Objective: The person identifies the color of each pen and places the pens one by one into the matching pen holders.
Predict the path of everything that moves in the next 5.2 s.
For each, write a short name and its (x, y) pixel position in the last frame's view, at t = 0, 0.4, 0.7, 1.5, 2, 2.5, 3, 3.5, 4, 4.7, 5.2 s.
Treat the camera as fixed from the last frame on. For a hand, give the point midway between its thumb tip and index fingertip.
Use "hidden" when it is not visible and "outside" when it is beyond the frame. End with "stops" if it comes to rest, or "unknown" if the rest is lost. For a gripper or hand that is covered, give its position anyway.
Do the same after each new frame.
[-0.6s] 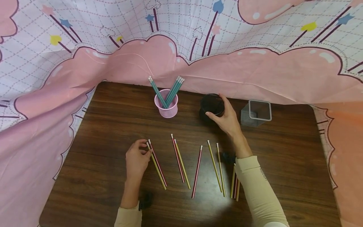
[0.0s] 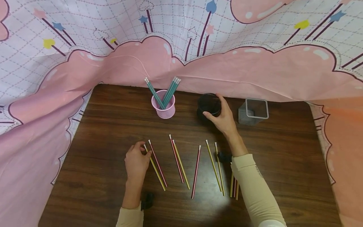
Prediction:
yellow pencil: (155, 168) (151, 169) (150, 168) (161, 155) (169, 138) (176, 124) (181, 115) (185, 102) (189, 94) (195, 93) (201, 99)
left hand: (151, 147) (149, 148) (148, 147) (158, 132) (166, 115) (172, 102) (177, 93) (180, 81) (182, 74) (190, 75) (190, 76)

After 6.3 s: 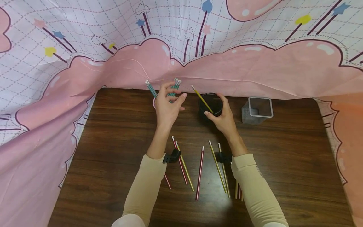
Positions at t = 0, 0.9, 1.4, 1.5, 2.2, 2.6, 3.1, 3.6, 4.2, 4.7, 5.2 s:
yellow pencil: (185, 166) (185, 166) (185, 166) (185, 166) (185, 166) (189, 165) (187, 164) (189, 158) (190, 153) (191, 140) (194, 127)
left hand: (183, 89) (180, 116) (180, 133) (180, 134) (182, 138) (188, 140) (191, 140) (192, 135) (191, 129) (189, 116) (191, 102)

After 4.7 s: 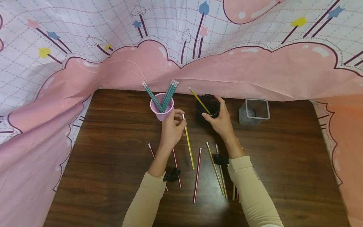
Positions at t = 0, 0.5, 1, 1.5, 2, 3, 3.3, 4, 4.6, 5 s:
yellow pencil: (188, 142) (191, 128) (193, 122) (195, 115) (196, 102) (198, 91) (201, 91) (207, 96) stops
left hand: (187, 117) (188, 103) (190, 98) (191, 92) (192, 79) (195, 70) (200, 71) (201, 74) (201, 91) (199, 97)

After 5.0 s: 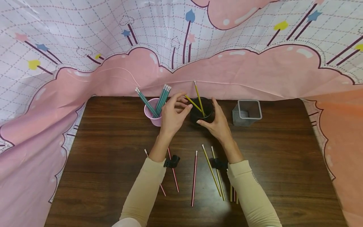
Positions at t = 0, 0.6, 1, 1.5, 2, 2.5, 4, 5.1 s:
yellow pencil: (212, 170) (212, 170) (212, 170) (212, 170) (212, 171) (212, 169) (215, 143) (216, 105)
left hand: (192, 99) (198, 106) (199, 106) (203, 106) stops
right hand: (207, 109) (211, 115) (212, 120) (207, 138) (206, 145) (207, 148) (223, 120) (230, 85)

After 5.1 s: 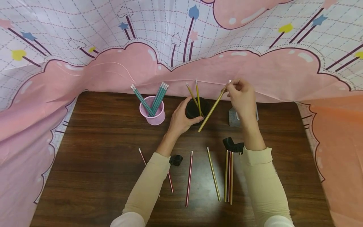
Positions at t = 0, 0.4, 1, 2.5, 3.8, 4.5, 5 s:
yellow pencil: (214, 106) (212, 91) (210, 96) (206, 98) stops
right hand: (230, 86) (230, 76) (221, 80) (221, 113) (212, 149) (212, 152) (214, 149)

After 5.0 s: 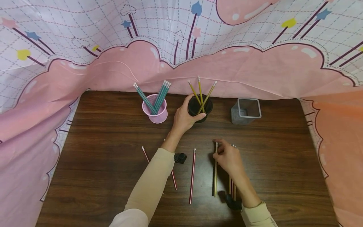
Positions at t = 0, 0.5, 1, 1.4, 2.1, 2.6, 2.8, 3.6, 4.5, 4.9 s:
yellow pencil: (216, 169) (219, 161) (220, 156) (219, 149) (219, 140) (219, 135) (218, 133) (222, 112) (222, 97) (219, 91)
right hand: (217, 147) (223, 139) (224, 133) (223, 126) (224, 116) (224, 111) (223, 109) (229, 88) (232, 74) (229, 69)

